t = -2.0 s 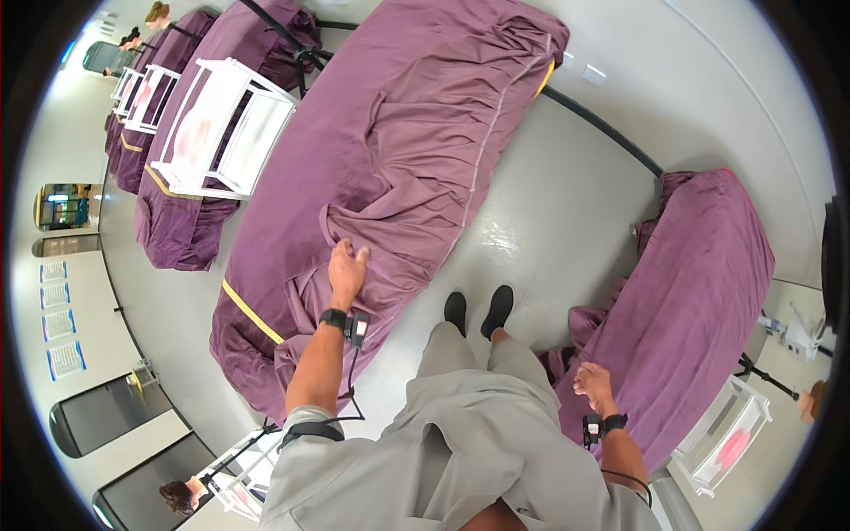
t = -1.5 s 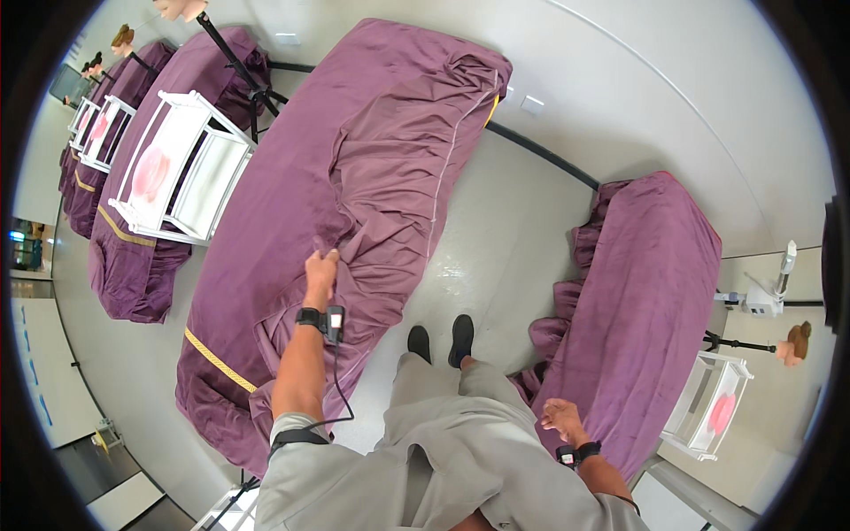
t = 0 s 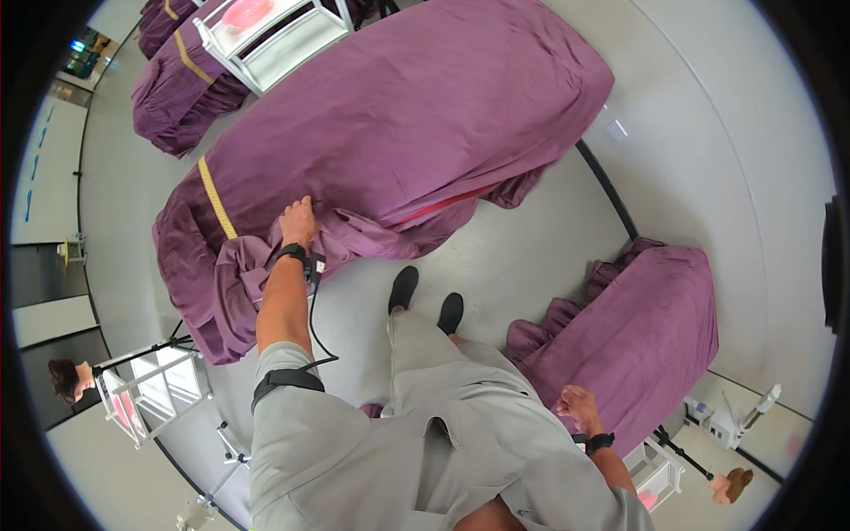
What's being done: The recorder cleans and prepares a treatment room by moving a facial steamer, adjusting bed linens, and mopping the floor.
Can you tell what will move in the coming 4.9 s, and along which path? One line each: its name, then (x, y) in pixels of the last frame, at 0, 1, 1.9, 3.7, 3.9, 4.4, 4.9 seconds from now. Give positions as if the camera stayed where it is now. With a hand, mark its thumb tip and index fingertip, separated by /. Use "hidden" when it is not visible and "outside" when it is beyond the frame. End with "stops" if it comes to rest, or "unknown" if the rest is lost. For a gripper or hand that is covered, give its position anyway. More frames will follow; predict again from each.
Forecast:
purple bed cover with gold stripe: (385, 153) (349, 166) (327, 194) stops
left hand: (306, 218)/(304, 203) (320, 279)/(319, 276) (306, 391)/(306, 390) (256, 465)/(262, 463) (250, 477)/(255, 475) (235, 522)/(242, 524) outside
right hand: (563, 391)/(562, 388) (546, 377)/(544, 376) (459, 395)/(460, 390) (156, 378)/(158, 371) (155, 375)/(157, 369) (187, 386)/(191, 382) (235, 436)/(237, 434)

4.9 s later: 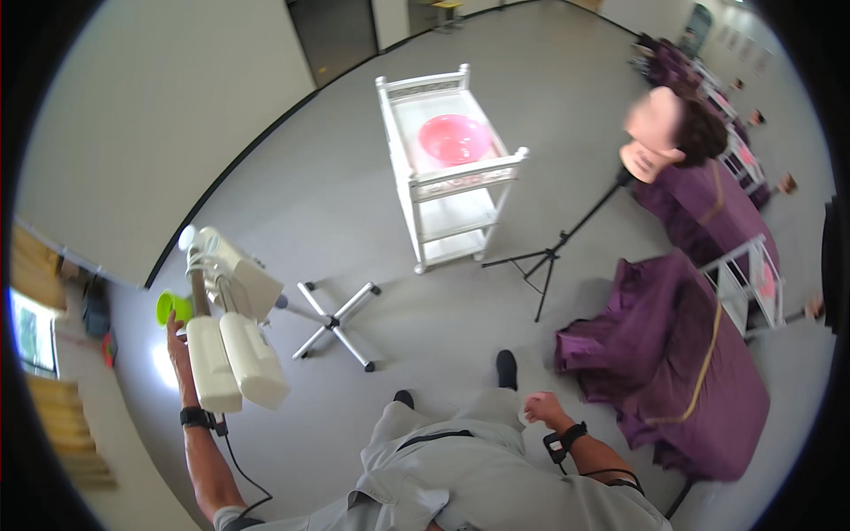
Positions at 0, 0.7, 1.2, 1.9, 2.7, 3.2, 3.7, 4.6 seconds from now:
white facial steamer on wheeled stand: (242, 281) (244, 288) (242, 295) (244, 302) (235, 298) (249, 283) (248, 280) (274, 282)
left hand: (198, 337)/(180, 318) (211, 292)/(206, 262) (223, 300)/(235, 277) (243, 312)/(251, 293) (212, 315)/(205, 290) (239, 306)/(231, 291) (216, 283)/(218, 264) (234, 262)/(247, 256)
right hand: (527, 403)/(524, 402) (474, 464)/(472, 464) (403, 460)/(401, 457) (319, 413)/(328, 406) (253, 327)/(264, 300) (259, 330)/(262, 306) (247, 342)/(253, 315) (266, 360)/(281, 339)

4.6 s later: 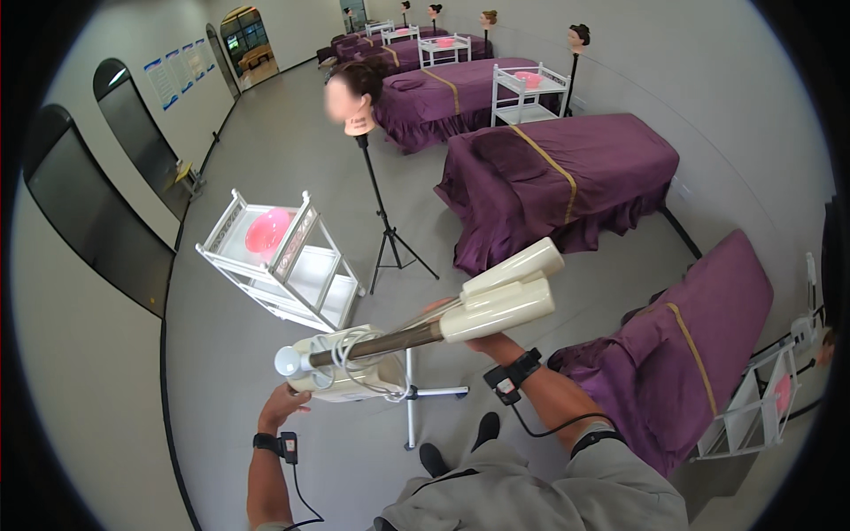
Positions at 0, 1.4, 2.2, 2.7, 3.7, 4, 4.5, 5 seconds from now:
white facial steamer on wheeled stand: (352, 368) (366, 355) (377, 343) (402, 326) (494, 286) (531, 262) (601, 226) (648, 215)
left hand: (311, 393)/(310, 386) (318, 351)/(326, 303) (317, 348)/(327, 317) (348, 324)/(357, 293) (457, 287)/(462, 253) (510, 265)/(513, 234) (584, 231)/(585, 207) (643, 215)/(640, 192)
right hand: (450, 315)/(432, 309) (443, 388)/(451, 381) (395, 375)/(418, 370) (411, 356)/(434, 358) (491, 323)/(506, 320) (506, 319)/(522, 321) (507, 364)/(511, 367) (548, 355)/(549, 358)

